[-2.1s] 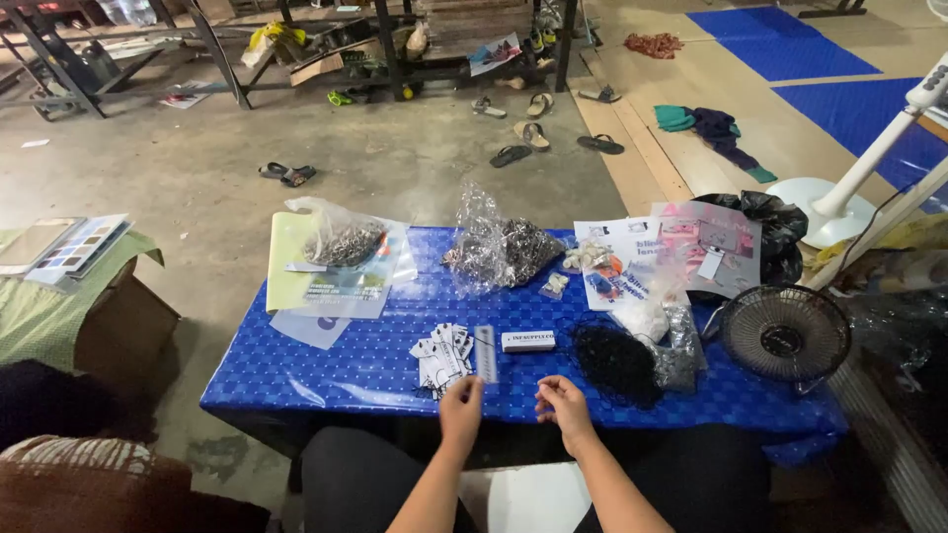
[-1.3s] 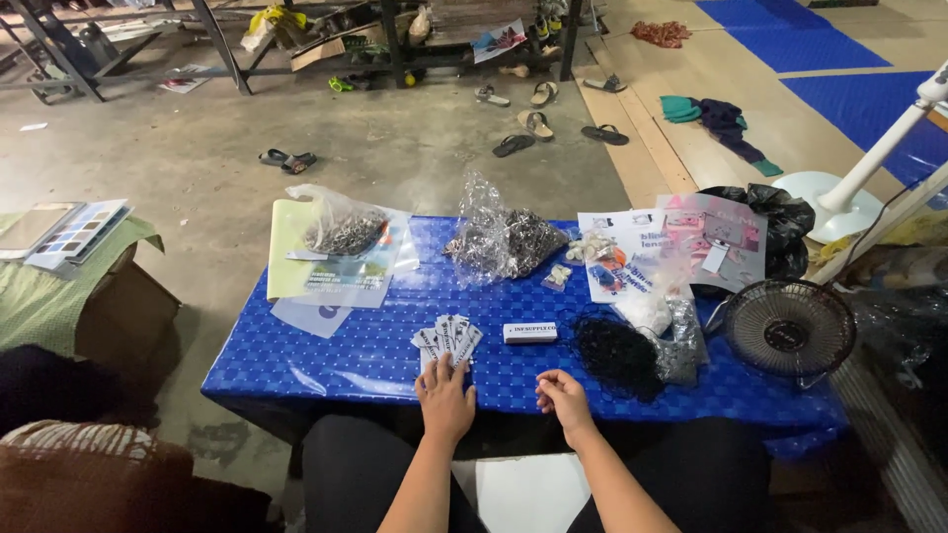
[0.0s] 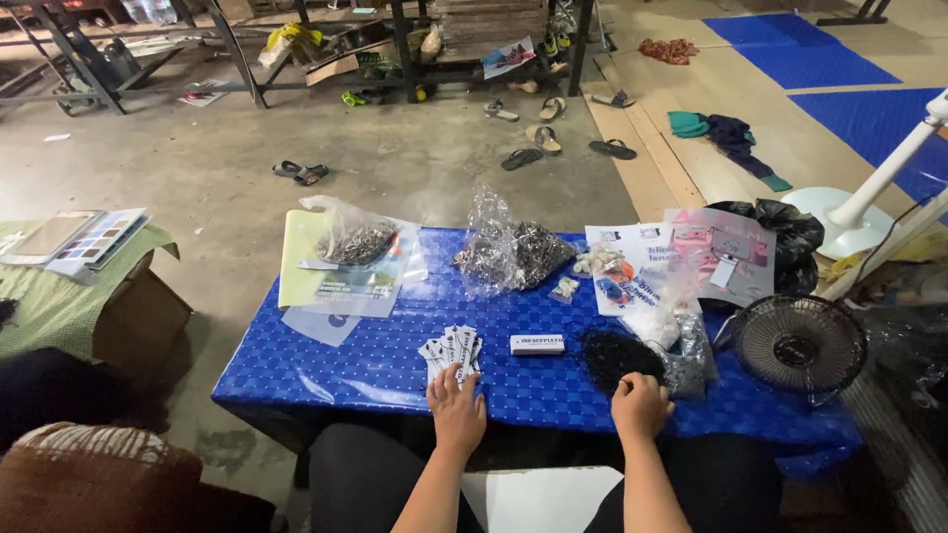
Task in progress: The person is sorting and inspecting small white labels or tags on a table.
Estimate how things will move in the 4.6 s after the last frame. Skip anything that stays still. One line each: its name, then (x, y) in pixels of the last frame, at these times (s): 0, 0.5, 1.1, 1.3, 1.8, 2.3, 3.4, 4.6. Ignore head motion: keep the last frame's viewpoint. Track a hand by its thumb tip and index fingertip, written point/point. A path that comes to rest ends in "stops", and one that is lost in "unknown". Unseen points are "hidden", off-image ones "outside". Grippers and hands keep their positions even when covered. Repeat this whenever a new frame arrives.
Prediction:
thin black string loop: hidden (623, 372) (565, 382) (516, 408) (517, 408) (526, 398) (591, 377) (587, 378)
left hand: (481, 397)/(478, 377) (497, 404)/(500, 390) (500, 410)/(507, 400) (517, 424)/(518, 401) (517, 419)/(520, 406) (509, 409)/(509, 409) (500, 410)/(506, 398) (516, 352)/(523, 350)
right hand: (624, 385)/(619, 383) (614, 385)/(610, 380) (572, 387)/(562, 380) (527, 411)/(517, 409) (526, 410)/(520, 413) (551, 396)/(544, 396) (593, 377)/(585, 375) (587, 381)/(580, 381)

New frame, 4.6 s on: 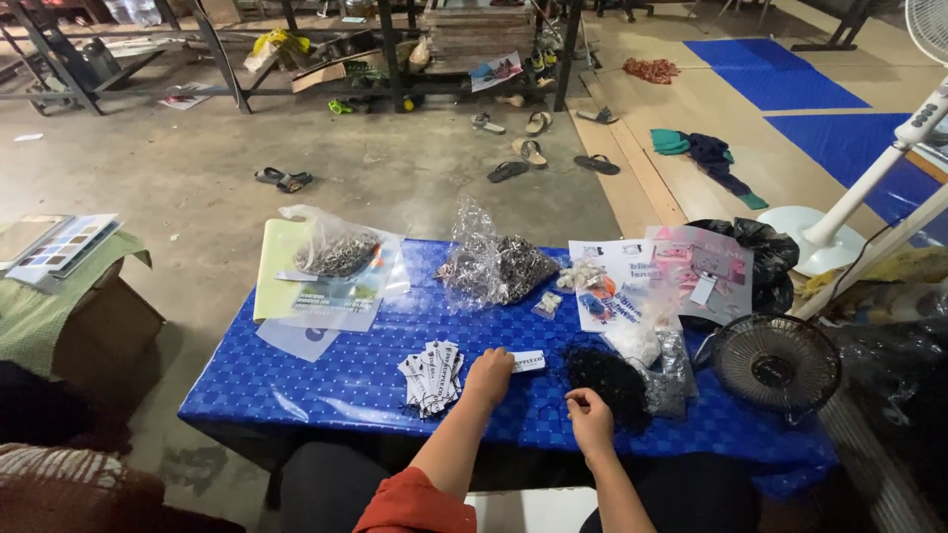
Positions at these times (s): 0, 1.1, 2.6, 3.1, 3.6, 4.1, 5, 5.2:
white printed tag: (524, 360) (537, 368) (507, 433) (507, 423) (502, 423) (501, 427) (503, 433) (505, 435)
thin black string loop: (572, 397) (565, 398) (522, 422) (536, 408) (519, 413) (503, 422) stops
left hand: (500, 368)/(508, 366) (526, 383)/(526, 365) (493, 429)/(495, 433) (485, 424)/(486, 428) (493, 425)/(490, 431) (500, 431)/(503, 427) (502, 437)/(507, 432) (500, 441)/(507, 434)
right hand: (571, 400)/(564, 399) (565, 402)/(558, 402) (527, 427)/(518, 425) (538, 410)/(531, 407) (516, 419)/(514, 412) (515, 431)/(505, 434) (513, 426)/(506, 408) (513, 428)/(505, 423)

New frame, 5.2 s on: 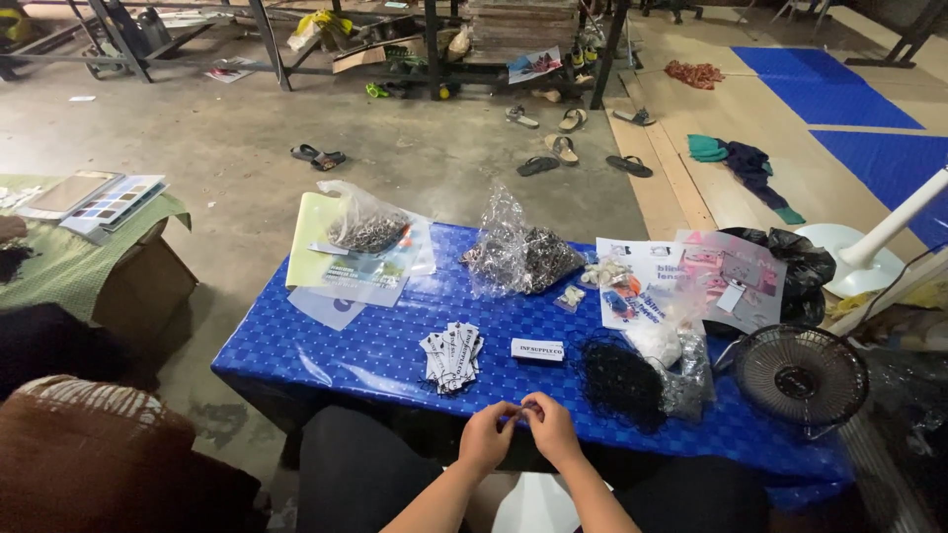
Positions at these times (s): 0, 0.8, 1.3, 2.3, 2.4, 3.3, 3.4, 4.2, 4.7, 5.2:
white printed tag: (520, 415) (537, 433) (532, 435) (537, 425) (530, 428) (522, 443) (519, 441) (512, 432) (510, 434) (500, 429)
left hand: (515, 419)/(522, 414) (526, 417)/(528, 416) (521, 406)/(516, 416) (498, 391)/(498, 382) (517, 403)/(520, 399) (521, 420)/(527, 409) (519, 414)/(525, 408) (515, 405)/(526, 405) (520, 411)/(528, 412) (511, 399)/(516, 394)
right hand: (528, 409)/(521, 404) (523, 409)/(532, 417) (526, 402)/(530, 414) (535, 394)/(538, 406) (526, 399)/(530, 409) (530, 398)/(522, 395) (529, 399)/(521, 397) (531, 406)/(518, 401) (525, 406)/(523, 411) (550, 397)/(543, 400)

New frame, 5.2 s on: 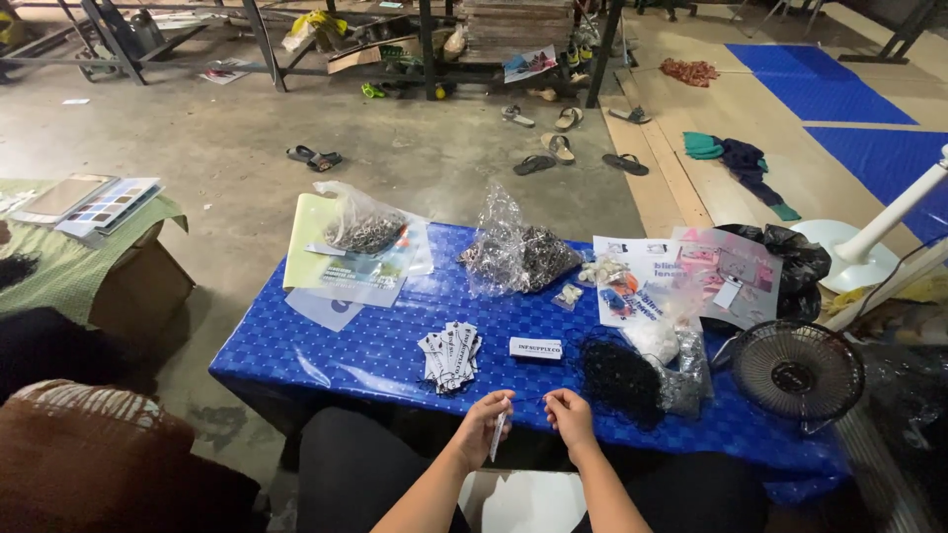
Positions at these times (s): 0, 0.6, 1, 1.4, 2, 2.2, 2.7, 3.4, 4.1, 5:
white printed tag: (499, 431) (512, 429) (511, 439) (507, 436) (503, 428) (505, 430) (497, 418) (497, 387) (510, 418) (526, 411)
thin black string loop: (527, 398) (516, 401) (520, 410) (517, 408) (518, 407) (512, 407) (487, 400) (475, 390) (490, 399) (520, 387)
left hand: (510, 401)/(515, 395) (510, 403)/(514, 396) (515, 415)/(522, 409) (512, 409)/(519, 402) (512, 412)/(514, 393) (510, 418)/(508, 392) (494, 399)/(494, 394) (484, 389)/(479, 381) (499, 405)/(506, 390) (521, 417)/(514, 386)
right hand: (549, 398)/(543, 401) (556, 394)/(558, 376) (525, 411)/(511, 399) (523, 410)/(519, 414) (525, 409)/(524, 415) (525, 411)/(524, 415) (524, 406)/(520, 410) (528, 410)/(524, 409) (532, 397)/(520, 401) (529, 399)/(528, 409)

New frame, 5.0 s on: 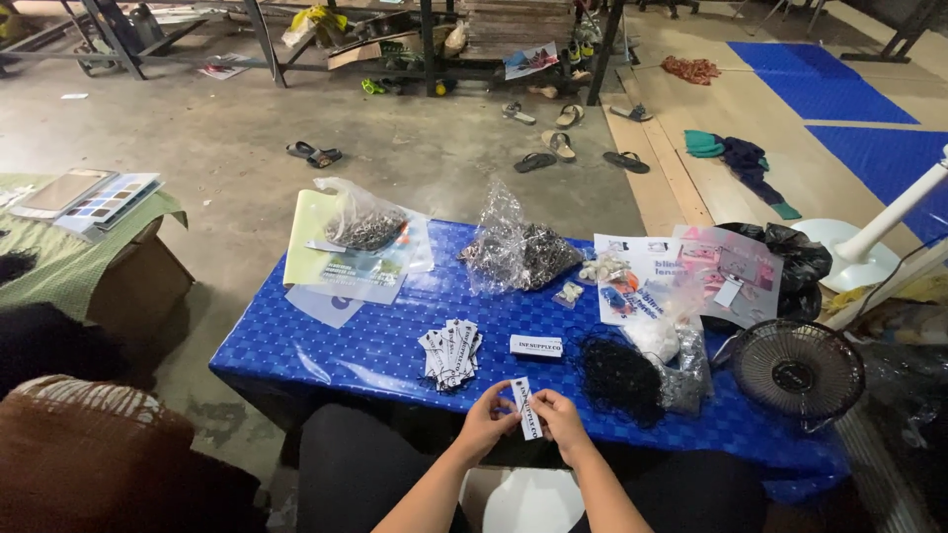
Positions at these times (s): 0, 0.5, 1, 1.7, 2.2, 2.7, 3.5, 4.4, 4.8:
bunch of white printed tags: (450, 352) (450, 352) (450, 352) (450, 352) (451, 348) (460, 352) (470, 347) (465, 352) (458, 355)
white printed tag: (526, 409) (523, 403) (523, 397) (444, 353) (438, 351) hidden hidden hidden hidden
left hand: (521, 415)/(514, 384) (511, 406)/(515, 403) (514, 405)/(519, 406) (457, 373)/(439, 352) (451, 361)/(415, 347) (456, 353)/(434, 347) (470, 363)/(459, 354) (455, 372)/(465, 339) (453, 371)/(460, 357)
right hand: (529, 397)/(527, 407) (528, 398)/(525, 402) (531, 397)/(527, 398) (535, 395)/(529, 394) (525, 400)/(520, 391) (474, 374)/(473, 366) (474, 377)/(479, 364) (492, 380)/(472, 334) (492, 381)/(485, 339)

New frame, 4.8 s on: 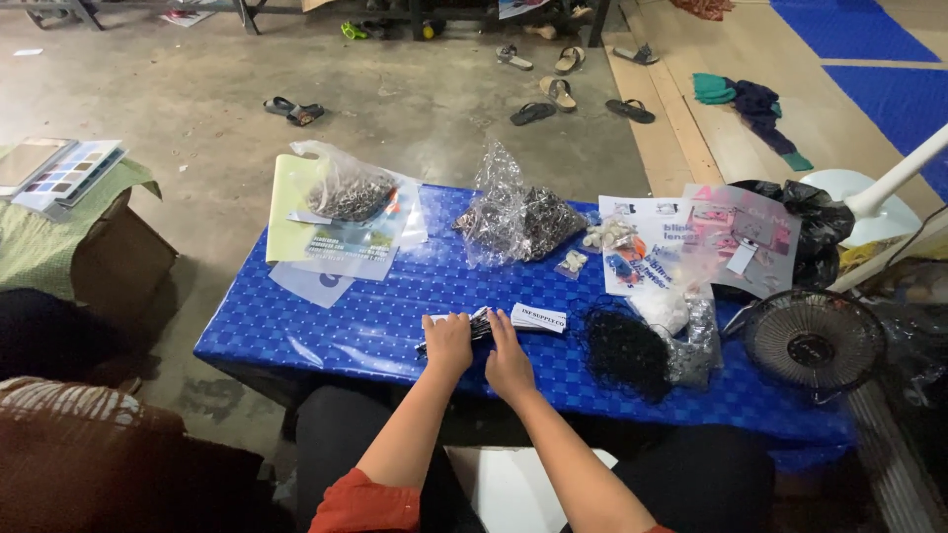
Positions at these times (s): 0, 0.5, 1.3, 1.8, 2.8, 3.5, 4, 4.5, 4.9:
bunch of white printed tags: (461, 327) (467, 309) (481, 324) (468, 308) (453, 324) stops
thin black string loop: hidden hidden hidden hidden hidden (630, 354) (578, 360) (528, 381) (534, 367)
left hand: (456, 343)/(462, 328) (482, 323)/(466, 308) (490, 342)/(479, 307) (480, 326)/(457, 299) (505, 370)/(505, 345) (508, 381)/(506, 361) (525, 400)/(536, 375) (524, 386)/(531, 380) (500, 370)/(500, 370)
right hand: (497, 353)/(488, 310) (508, 368)/(501, 341) (494, 353)/(498, 320) (496, 355)/(507, 312) (610, 364)/(612, 342) (628, 358)/(627, 356) (581, 361)/(575, 357) (530, 383)/(529, 385) (567, 367)/(564, 369)

